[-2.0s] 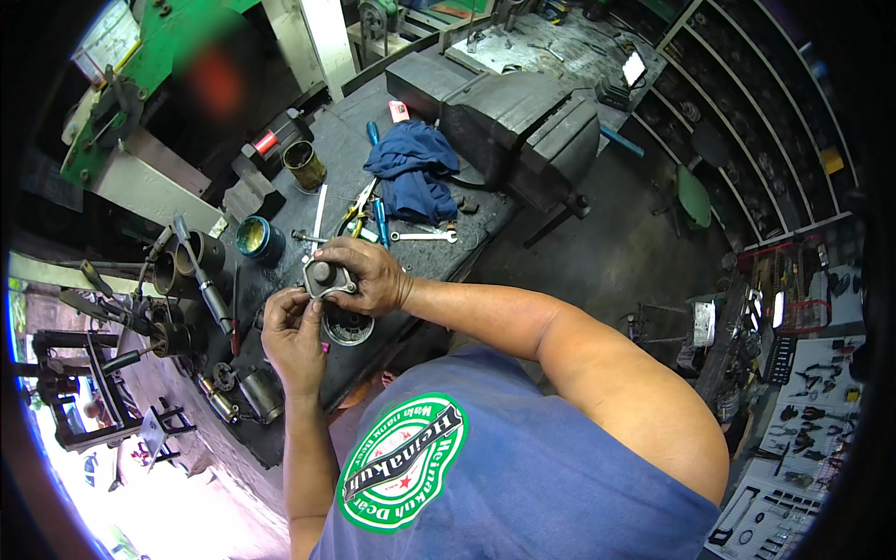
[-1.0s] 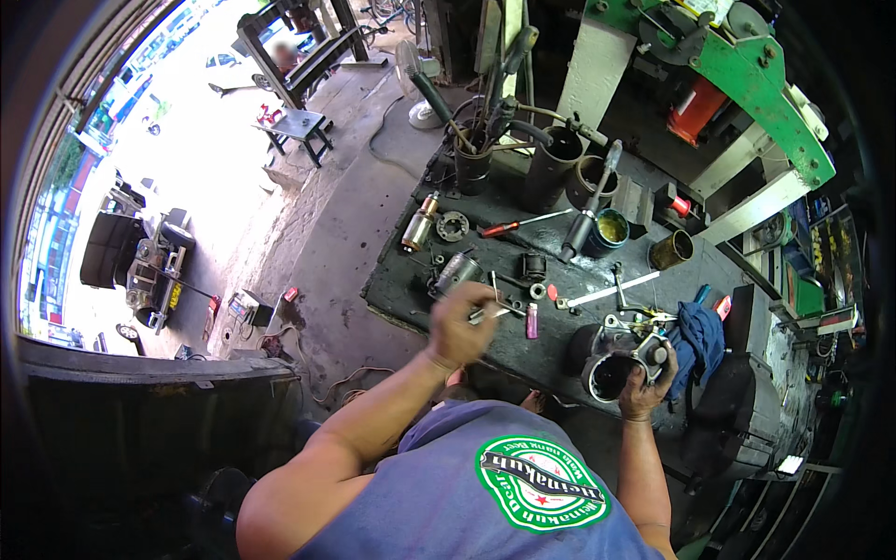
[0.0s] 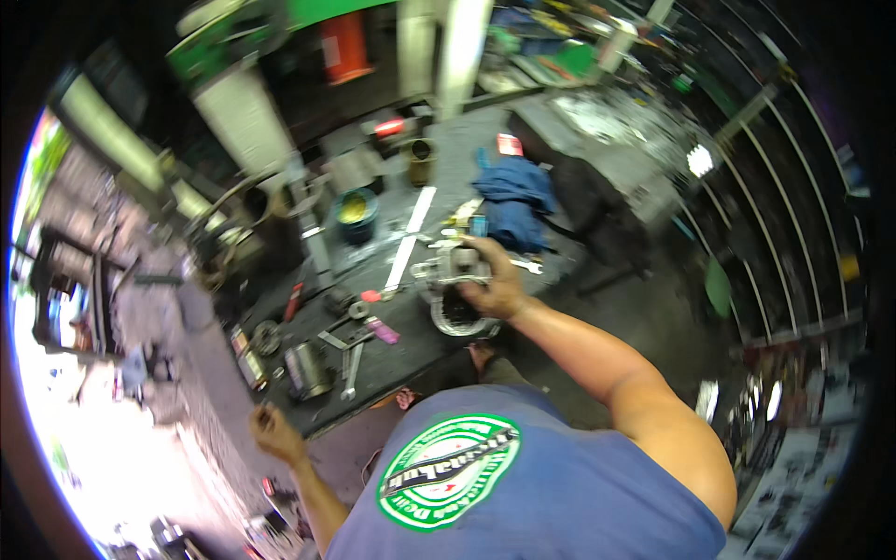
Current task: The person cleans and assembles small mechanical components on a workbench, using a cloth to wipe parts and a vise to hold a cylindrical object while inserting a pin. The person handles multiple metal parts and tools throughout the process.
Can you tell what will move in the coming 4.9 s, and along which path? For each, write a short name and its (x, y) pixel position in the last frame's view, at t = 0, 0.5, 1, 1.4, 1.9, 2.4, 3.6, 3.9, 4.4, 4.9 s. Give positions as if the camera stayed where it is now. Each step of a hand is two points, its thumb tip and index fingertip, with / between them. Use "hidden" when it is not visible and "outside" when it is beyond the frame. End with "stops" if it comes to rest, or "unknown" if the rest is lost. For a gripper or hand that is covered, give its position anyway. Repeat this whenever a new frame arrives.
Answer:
metal starter motor housing: (456, 286) (435, 288) (430, 287) (433, 288) (436, 285) (444, 288) (455, 288) (455, 289) (453, 288) (445, 289)
large blue-handled screwdriver: (479, 228) (479, 228) (479, 228) (479, 228) (479, 228) (479, 228) (479, 228) (472, 254) (539, 167) (515, 179)
left hand: (266, 405)/(259, 404) (395, 255)/(393, 242) (414, 244)/(413, 234) (419, 245)/(420, 236) (427, 243)/(427, 238) (433, 249)/(434, 240) (443, 253)/(449, 242) (443, 252)/(449, 243) (443, 247)/(445, 234) (431, 248)/(430, 240)
right hand: (455, 287)/(465, 236) (428, 291)/(438, 245) (427, 294)/(438, 244) (428, 292)/(441, 246) (429, 290)/(443, 247) (434, 291)/(447, 245) (467, 223)/(485, 202) (462, 241)/(470, 220) (507, 161)/(510, 105) (461, 192)/(460, 128)

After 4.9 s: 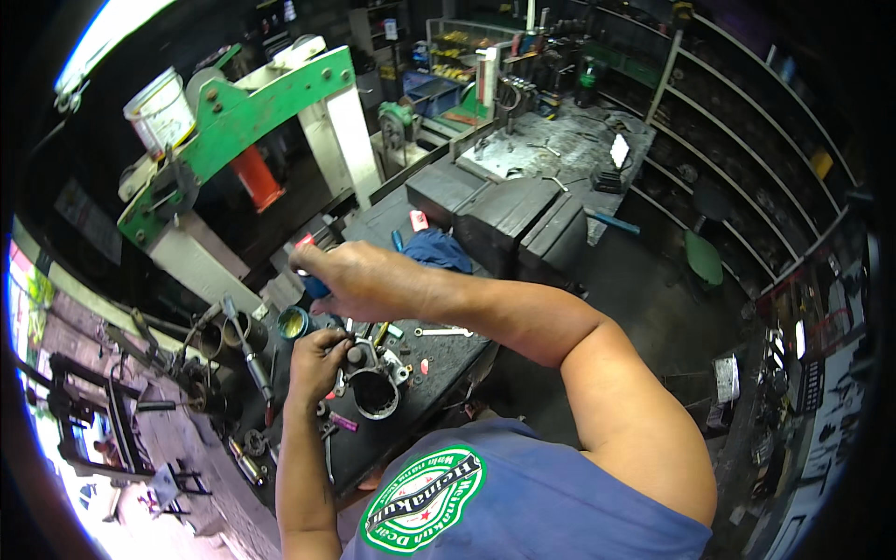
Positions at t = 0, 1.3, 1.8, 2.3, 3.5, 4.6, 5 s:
metal starter motor housing: (371, 378) (367, 377) (367, 377) (382, 375) (387, 389) stops
large blue-handled screwdriver: (322, 297) (310, 324) (313, 319) (287, 351) (262, 331) stops
left hand: (348, 347)/(347, 340) (332, 329)/(332, 316) (354, 324)/(344, 304) (372, 324)/(364, 312) (375, 335)/(373, 331) (380, 342)/(376, 329) (378, 342)/(375, 328)
right hand: (320, 308)/(298, 258) (314, 319)/(305, 300) (321, 300)/(333, 265) (324, 323)/(331, 288) (317, 283)/(305, 318) (341, 279)/(308, 284) (324, 298)/(303, 299)

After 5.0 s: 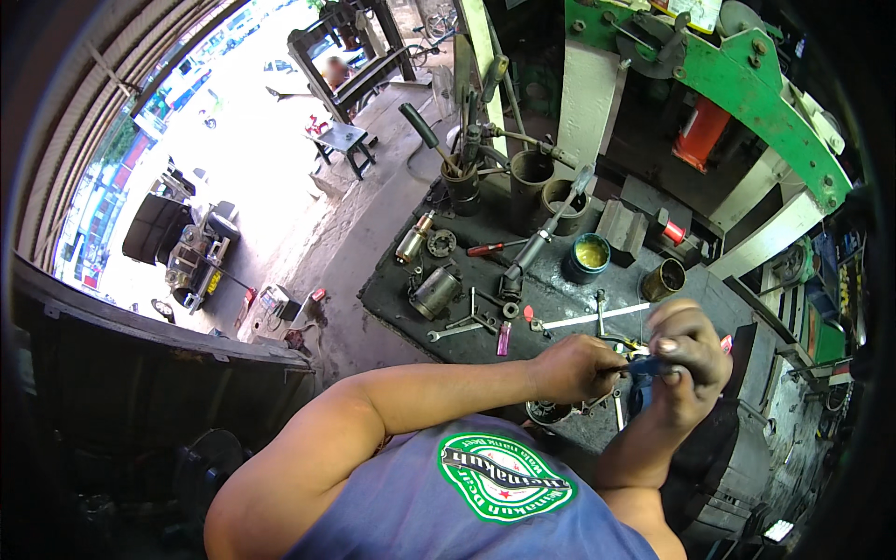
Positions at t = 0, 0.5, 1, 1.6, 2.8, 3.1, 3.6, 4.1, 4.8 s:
metal starter motor housing: (557, 409) (555, 406) (554, 409) (559, 404) (555, 411) (562, 403) (565, 392) stops
large blue-handled screwdriver: (644, 367) (659, 384) (653, 383) (640, 379) (662, 371) (663, 368) (605, 397) (593, 377) (584, 387)
left hand: (609, 383)/(622, 373) (608, 383)/(612, 376) (608, 386)/(616, 376) (612, 380)/(613, 373) (606, 386)/(607, 378) (606, 379)/(613, 370) (567, 375)/(574, 362) stops
right hand: (675, 393)/(667, 356) (686, 416)/(644, 390) (668, 420)/(633, 378) (675, 367)/(671, 332) (654, 381)/(642, 388) (672, 341)/(653, 350) (681, 359)/(647, 369) (622, 323)/(617, 321) (569, 383)/(612, 365)

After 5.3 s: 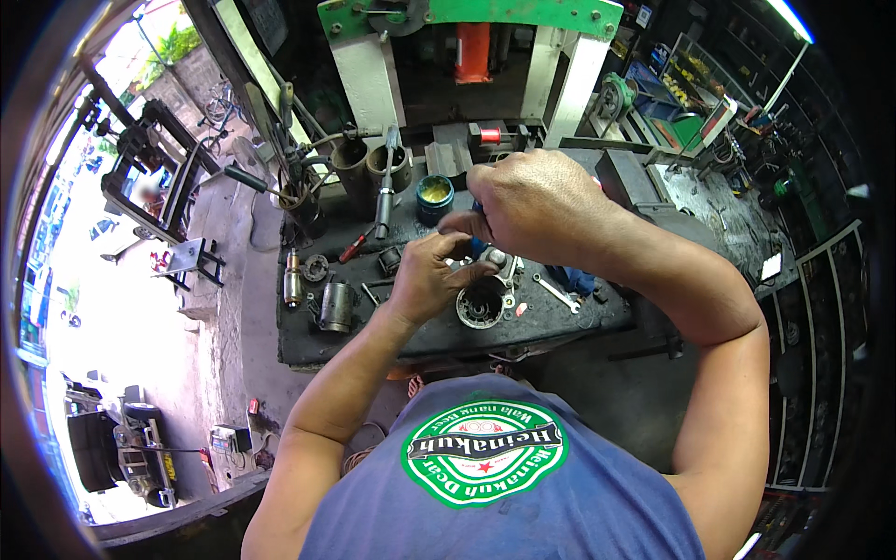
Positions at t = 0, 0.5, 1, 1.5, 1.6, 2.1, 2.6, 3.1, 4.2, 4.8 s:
metal starter motor housing: (486, 290) (486, 287) (486, 287) (486, 293) (489, 295) (508, 295) (504, 302) (507, 322) (504, 301) (506, 303)
large blue-handled screwdriver: (479, 238) (476, 225) (451, 228) (487, 232) (480, 249) (510, 249) (496, 242) (505, 237) (559, 232) (565, 229)
left hand: (485, 270)/(477, 246) (490, 252)/(486, 219) (493, 247)/(493, 228) (496, 282)/(485, 225) (503, 289)/(492, 234) (523, 279)/(501, 239) (522, 283)/(513, 251) (515, 295)/(513, 255) (517, 286)/(519, 272) (525, 288)/(521, 272)
right hand: (476, 225)/(485, 194) (464, 234)/(474, 199) (495, 249)/(490, 210) (484, 246)/(478, 212) (483, 257)/(464, 221) (506, 261)/(499, 237) (494, 240)/(500, 256) (492, 242)/(498, 261) (553, 202)/(549, 227) (546, 208)/(559, 198)

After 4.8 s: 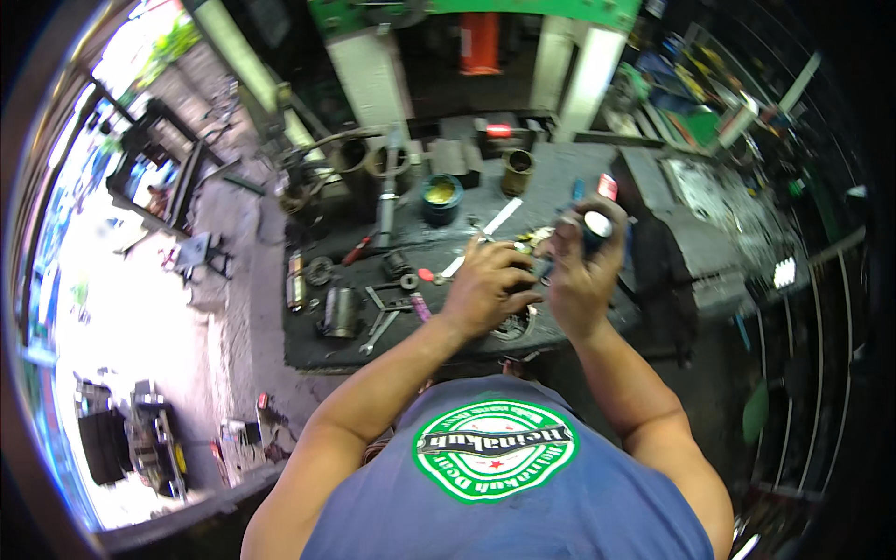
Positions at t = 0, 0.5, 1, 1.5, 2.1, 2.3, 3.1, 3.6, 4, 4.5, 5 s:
metal starter motor housing: (514, 314) (519, 315) (516, 315) (516, 311) (522, 327) (492, 289) (503, 312) (514, 288) stops
large blue-handled screwdriver: (577, 246) (561, 261) (548, 272) (553, 254) (551, 249) (539, 230) (599, 210) (534, 226) stops
blue cloth: (616, 245) (616, 245) (616, 245) (616, 245) (616, 245) (616, 245) (616, 245) (591, 238) (605, 246) (657, 345) (611, 427)
cylindrical armature with copper end: (295, 281) (295, 281) (295, 281) (295, 281) (295, 281) (295, 281) (295, 281) (295, 281) (294, 286) (305, 285) (298, 315)
left hand: (533, 299)/(529, 282) (542, 293)/(538, 281) (540, 293)/(539, 281) (547, 297)/(539, 273) (545, 317)/(544, 282) (536, 318)/(541, 284) (508, 304)/(521, 270) (516, 286)/(491, 245) (298, 286)/(280, 285) (311, 272)/(296, 278) (263, 309)/(297, 291)
right hand: (557, 224)/(572, 213) (582, 266)/(576, 228) (581, 272)/(569, 244) (581, 250)/(566, 254) (586, 259)/(576, 270) (575, 257)/(569, 267) (564, 217)/(563, 221) (574, 256)/(586, 236) (652, 225)/(648, 219) (720, 323)/(711, 303) (630, 396)/(615, 359)

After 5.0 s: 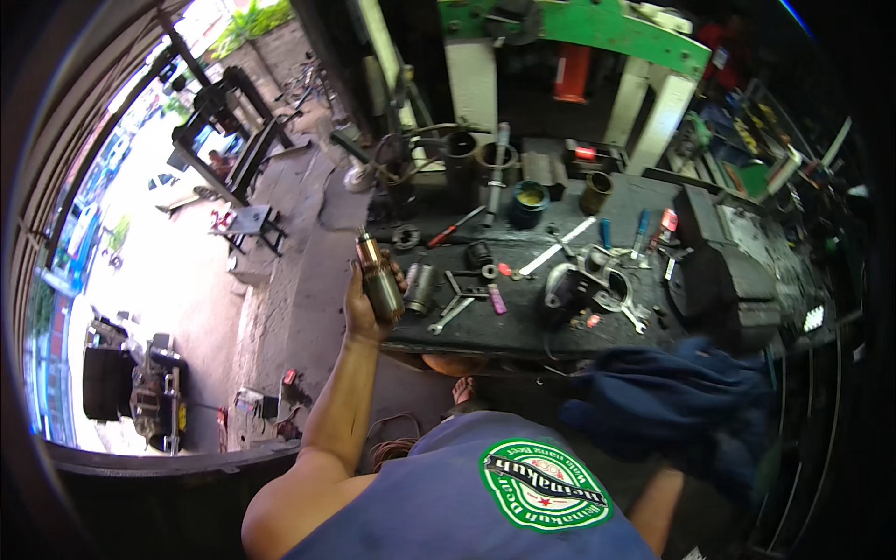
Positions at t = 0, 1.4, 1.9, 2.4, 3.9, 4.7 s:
blue cloth: (675, 406) (661, 475) (650, 486) (627, 459) (747, 501) (770, 394)
cylindrical armature with copper end: (379, 280) (658, 399) (651, 423) (596, 375) (702, 391) (734, 289)
left hand: (351, 263)/(388, 253) (674, 422)/(678, 425) (624, 448)/(645, 428) (606, 427)/(616, 402) (712, 412)/(716, 384) (744, 314)/(747, 276)
right hand: (694, 375)/(681, 344) (647, 439)/(656, 422) (655, 440)/(666, 425) (629, 440)/(636, 433) (762, 512)/(769, 490) (779, 396)/(774, 388)

